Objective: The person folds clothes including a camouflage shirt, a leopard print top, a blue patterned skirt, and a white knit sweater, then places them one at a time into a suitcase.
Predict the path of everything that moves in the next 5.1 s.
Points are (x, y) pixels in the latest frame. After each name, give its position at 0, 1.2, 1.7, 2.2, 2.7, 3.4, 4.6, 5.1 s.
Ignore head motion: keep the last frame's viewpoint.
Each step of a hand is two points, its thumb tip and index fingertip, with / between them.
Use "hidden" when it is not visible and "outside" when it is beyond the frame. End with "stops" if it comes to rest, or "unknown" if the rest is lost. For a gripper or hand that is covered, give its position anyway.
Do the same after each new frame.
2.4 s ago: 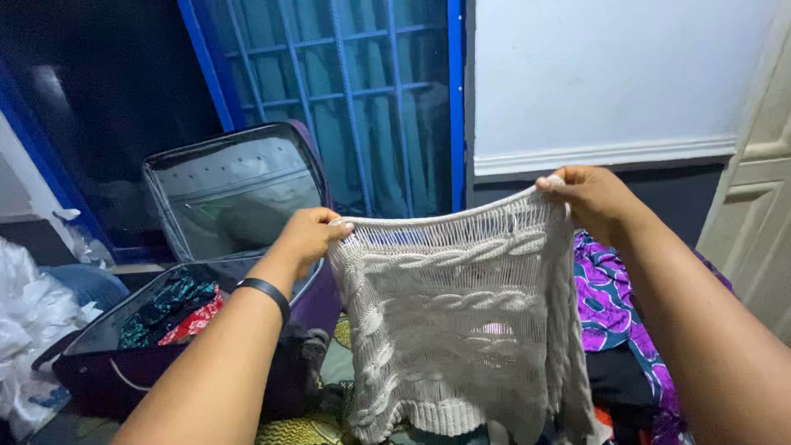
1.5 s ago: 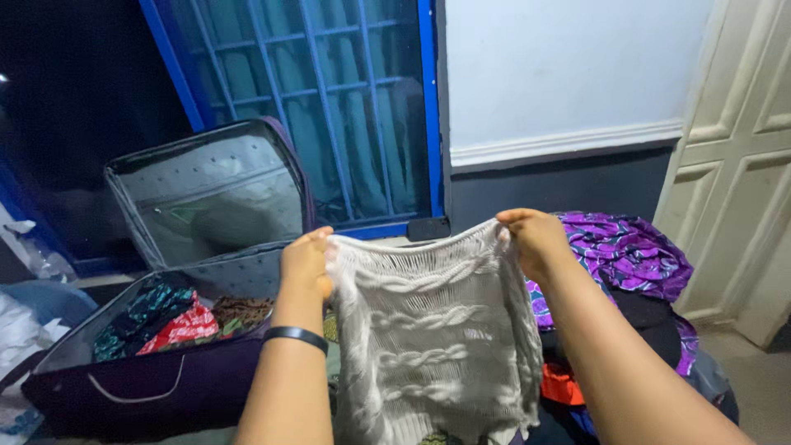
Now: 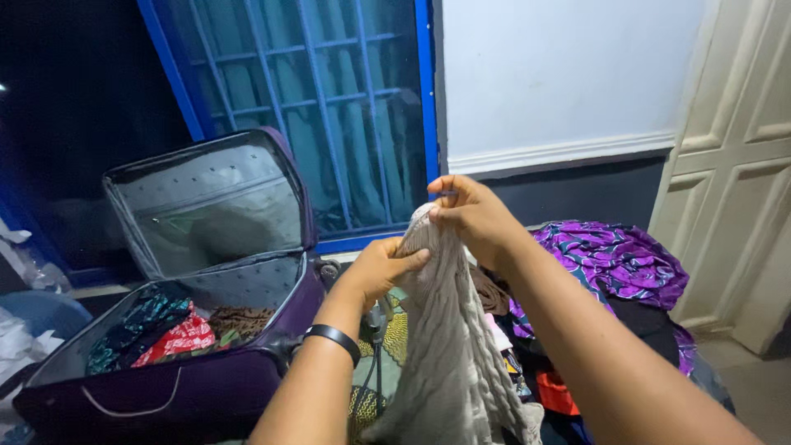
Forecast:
white knit sweater: (445, 346) (390, 311) (401, 309) (408, 294) (423, 294) (418, 271) (418, 366) (419, 360)
left hand: (425, 255)/(425, 255) (328, 188)/(330, 194) (344, 190)/(361, 196) (404, 171)/(384, 167) (393, 234)/(400, 226) (382, 288)/(384, 281) (386, 357)/(375, 364) (399, 356)/(374, 379)
right hand: (435, 211)/(432, 192) (450, 240)/(450, 237) (434, 228)/(433, 228) (411, 215)/(407, 211) (428, 202)/(420, 186) (440, 262)/(426, 250) (447, 345)/(449, 343) (440, 350)/(447, 365)

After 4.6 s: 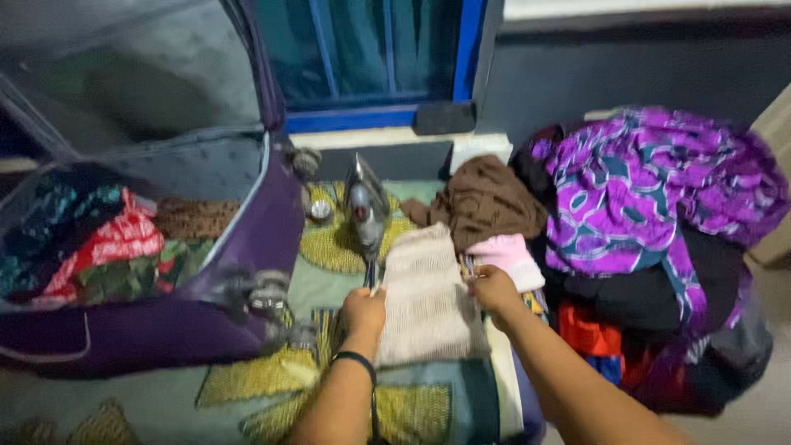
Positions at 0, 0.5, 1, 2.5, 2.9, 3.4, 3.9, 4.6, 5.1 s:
white knit sweater: (425, 299) (428, 294) (435, 309) (154, 282) outside outside (63, 170) (227, 218) (244, 216)
left hand: (385, 286)/(369, 292) (403, 293)/(368, 313) (415, 312)/(419, 317) (74, 237)/(115, 212) outside/(5, 182) outside/(12, 123) (36, 129)/(81, 135) (206, 178)/(229, 189) (240, 175)/(257, 189)
right hand: (466, 277)/(468, 273) (456, 281)/(462, 298) (450, 303)/(441, 316) (213, 183)/(197, 189) (17, 132)/(20, 153) (24, 84)/(25, 111) (86, 122)/(97, 118) (254, 182)/(268, 178) (210, 208)/(233, 181)

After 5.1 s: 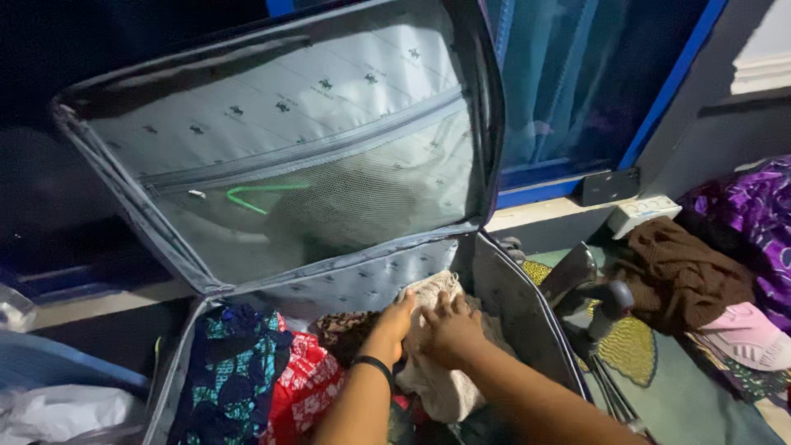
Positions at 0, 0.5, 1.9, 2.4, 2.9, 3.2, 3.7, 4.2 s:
white knit sweater: (447, 349) (428, 356) (426, 344) (464, 356) stops
left hand: (409, 293)/(411, 303) (409, 316)/(398, 311) (408, 404)/(404, 367) (503, 298)/(484, 280) outside outside outside outside
right hand: (417, 350)/(423, 306) (412, 354)/(416, 316) (435, 393)/(435, 356) (560, 323)/(558, 307) outside outside outside outside

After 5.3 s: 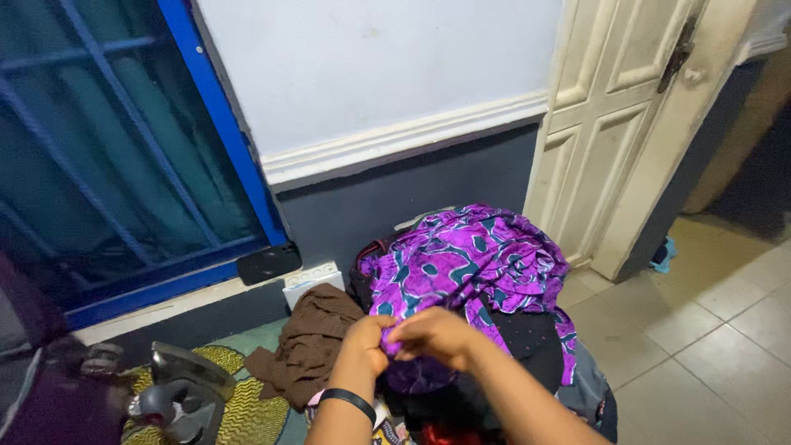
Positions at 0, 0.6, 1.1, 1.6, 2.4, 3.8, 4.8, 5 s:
purple patterned garment with green waistband: (463, 272) (412, 339) (392, 355) (387, 363) (374, 385) outside outside outside
left hand: (392, 305)/(404, 313) (248, 309)/(251, 312) (302, 350)/(306, 353) (326, 389)/(327, 381) (278, 341)/(290, 332) outside outside outside
right hand: (403, 332)/(397, 340) (443, 299)/(439, 296) (347, 402)/(362, 398) (351, 347)/(364, 365) (355, 335)/(363, 304) outside outside outside

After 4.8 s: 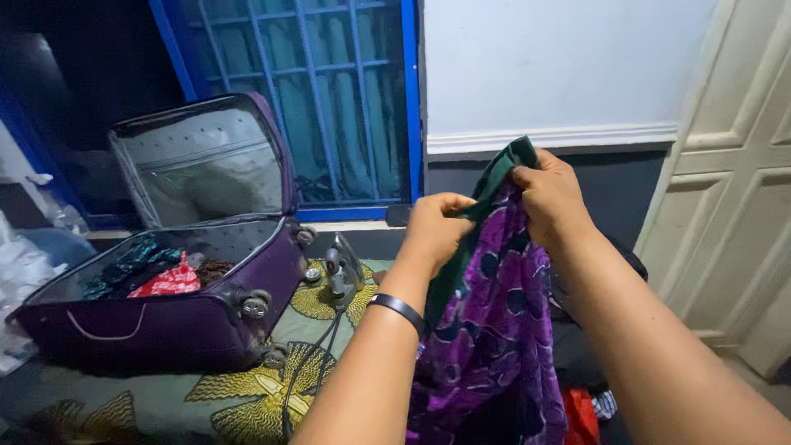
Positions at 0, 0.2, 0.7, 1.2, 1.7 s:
purple patterned garment with green waistband: (488, 315) (505, 325) (513, 299) (502, 270) (510, 247)
left hand: (472, 226)/(477, 210) (488, 236)/(490, 226) (474, 320)/(460, 319) (416, 254)/(417, 245) (386, 177)/(375, 150)
right hand: (509, 170)/(501, 158) (505, 173)/(497, 154) (502, 174)/(493, 168) (518, 163)/(507, 169) (535, 167)/(534, 148)

